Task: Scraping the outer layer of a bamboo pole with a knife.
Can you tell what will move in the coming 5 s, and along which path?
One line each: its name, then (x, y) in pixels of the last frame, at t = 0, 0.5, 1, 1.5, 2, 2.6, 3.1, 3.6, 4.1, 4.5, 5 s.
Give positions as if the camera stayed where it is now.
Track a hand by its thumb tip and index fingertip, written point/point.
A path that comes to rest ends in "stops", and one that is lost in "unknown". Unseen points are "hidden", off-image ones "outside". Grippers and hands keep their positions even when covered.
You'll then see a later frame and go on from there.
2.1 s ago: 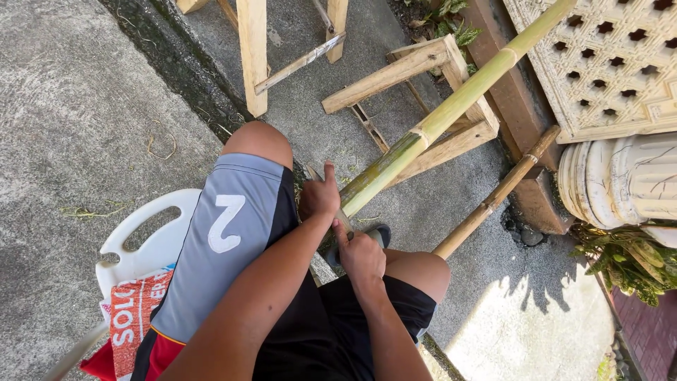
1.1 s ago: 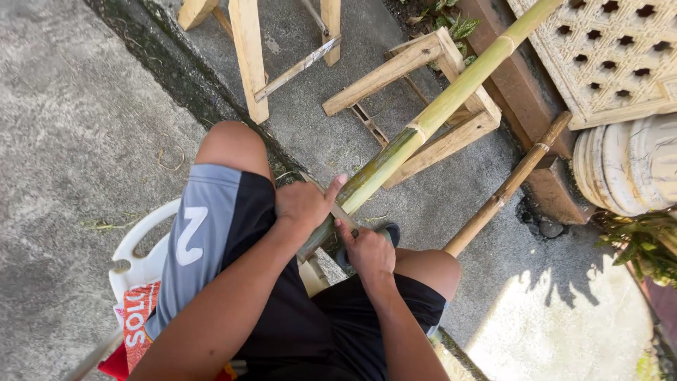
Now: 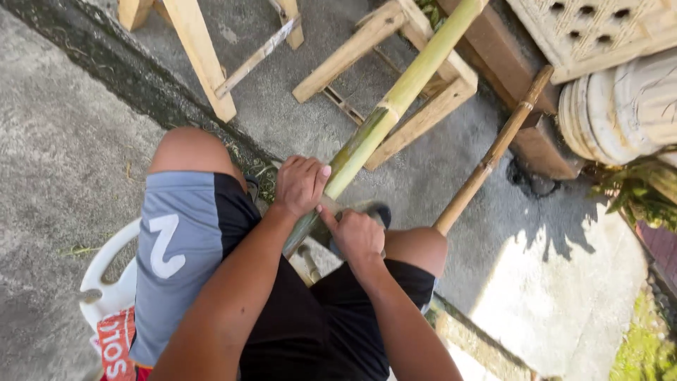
long knife with dark handle: (331, 206) (327, 200) (327, 198) (330, 202) (328, 206) (329, 205) (330, 193) (329, 202) (334, 193) (332, 192) (341, 175)
left hand: (328, 162)/(322, 168) (407, 282)/(397, 278) (405, 296)/(401, 288) (340, 173)/(333, 176) (323, 164)/(315, 170) (324, 164)/(316, 172) (324, 152)/(315, 165) (326, 156)/(315, 171) (329, 149)/(318, 163) (330, 149)/(318, 164) (338, 131)/(326, 146)
right hand: (319, 205)/(345, 223) (322, 206)/(343, 225) (323, 205)/(347, 225) (326, 213)/(350, 228) (320, 213)/(349, 231) (319, 213)/(347, 232) (321, 203)/(350, 220) (320, 207)/(345, 227) (324, 197)/(350, 216) (323, 199)/(348, 219) (333, 178)/(358, 200)

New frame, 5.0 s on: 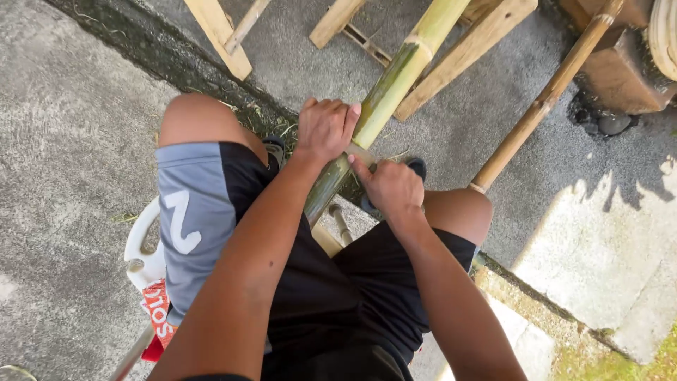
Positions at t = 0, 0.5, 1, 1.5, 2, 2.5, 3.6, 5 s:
long knife with dark handle: (360, 153) (357, 168) (361, 151) (365, 148) (373, 141) (377, 143) (388, 121) (389, 116)
left hand: (354, 103)/(342, 121) (350, 127)/(349, 131) (358, 110)/(356, 108) (364, 104)/(355, 119) (372, 95)/(365, 106) (375, 97)/(360, 118) (387, 74)/(371, 95) (391, 68)/(376, 91)
right hand: (350, 159)/(381, 179) (346, 172)/(375, 192) (351, 158)/(380, 180) (355, 153)/(384, 179) (363, 145)/(389, 172) (366, 145)/(390, 173) (376, 121)/(403, 153) (379, 116)/(406, 148)

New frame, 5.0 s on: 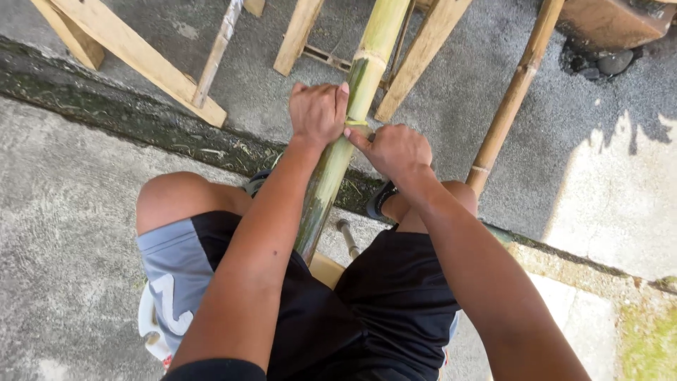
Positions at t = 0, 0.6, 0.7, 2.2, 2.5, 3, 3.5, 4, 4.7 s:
long knife with dark handle: (359, 130) (361, 107) (363, 101) (362, 108) (366, 95) (370, 72) (370, 76) (368, 78) (397, 96)
left hand: (345, 83)/(339, 108) (347, 64)/(339, 91) (348, 54)/(343, 76) (345, 61)/(343, 63) (352, 47)/(348, 59) (357, 26)/(351, 46) (359, 22)/(354, 38) (357, 23)/(352, 20) (348, 72)/(322, 58)
right hand: (346, 136)/(386, 156) (350, 117)/(389, 136) (350, 106)/(389, 128) (348, 113)/(386, 137) (353, 98)/(389, 123) (356, 79)/(390, 105) (355, 80)/(390, 108) (355, 80)/(389, 105) (380, 100)/(384, 126)

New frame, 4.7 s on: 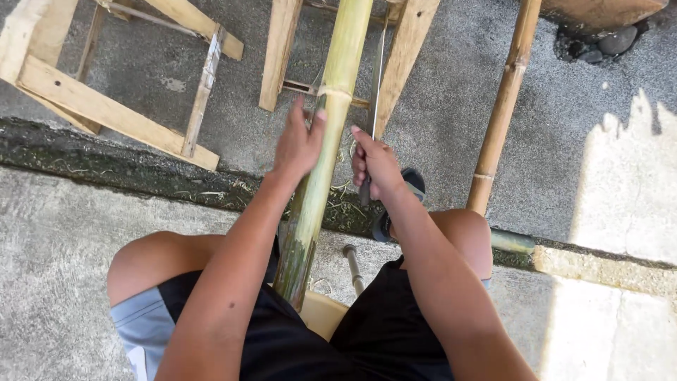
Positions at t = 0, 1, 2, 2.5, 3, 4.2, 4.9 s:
long knife with dark handle: (373, 122) (349, 209) (305, 290) (308, 288) (305, 269) (305, 264) (306, 256)
green bamboo pole: (335, 94) (325, 145) (322, 133) stops
left hand: (317, 106)/(294, 94) (345, 324)/(326, 324) (277, 259)/(284, 256) (276, 254)/(287, 259) (276, 240)/(286, 244) (280, 228)/(286, 238) (281, 219)/(287, 233)
right hand: (355, 129)/(365, 153) (343, 230)/(356, 238) (293, 308)/(340, 299) (293, 305)/(342, 300) (294, 290)/(342, 285) (291, 283)/(340, 279) (292, 279)/(340, 275)

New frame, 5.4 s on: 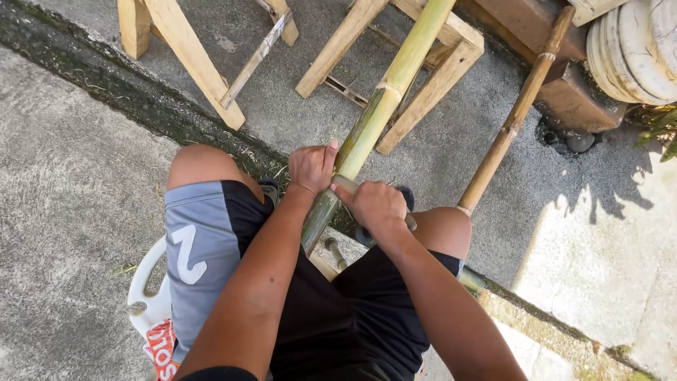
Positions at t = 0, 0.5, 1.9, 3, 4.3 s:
long knife with dark handle: (345, 183) (347, 180) (370, 130) (382, 99) (361, 132)
left hand: (335, 140)/(326, 162) (338, 137)/(331, 160) (365, 86)/(354, 110) (377, 53)/(369, 79) (354, 87)/(351, 100)
right hand: (332, 189)/(367, 204) (336, 182)/(370, 194) (357, 130)/(390, 152) (367, 101)/(399, 125) (346, 137)/(380, 161)

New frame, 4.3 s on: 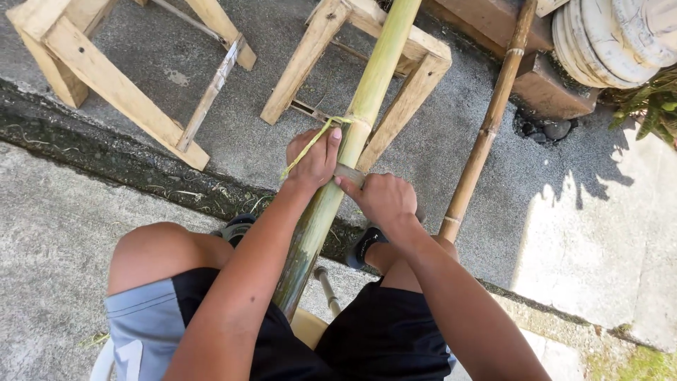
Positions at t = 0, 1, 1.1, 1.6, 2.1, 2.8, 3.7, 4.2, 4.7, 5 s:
long knife with dark handle: (350, 175) (356, 163) (359, 156) (358, 161) (360, 156) (361, 157) (361, 152) (364, 151) (363, 152) (369, 142)
left hand: (336, 129)/(334, 138) (346, 118)/(338, 114) (349, 111)/(340, 110) (348, 113)/(340, 110) (350, 109)/(340, 108) (351, 107)/(343, 106) (355, 104)/(348, 100) (354, 106)/(348, 102) (357, 103)/(350, 105) (372, 95)/(365, 74)
right hand: (336, 184)/(374, 200) (345, 167)/(380, 189) (346, 162)/(381, 184) (346, 165)/(381, 186) (348, 163)/(383, 186) (349, 160)/(386, 183) (348, 156)/(381, 180) (350, 159)/(382, 179) (354, 153)/(384, 171) (363, 143)/(380, 171)

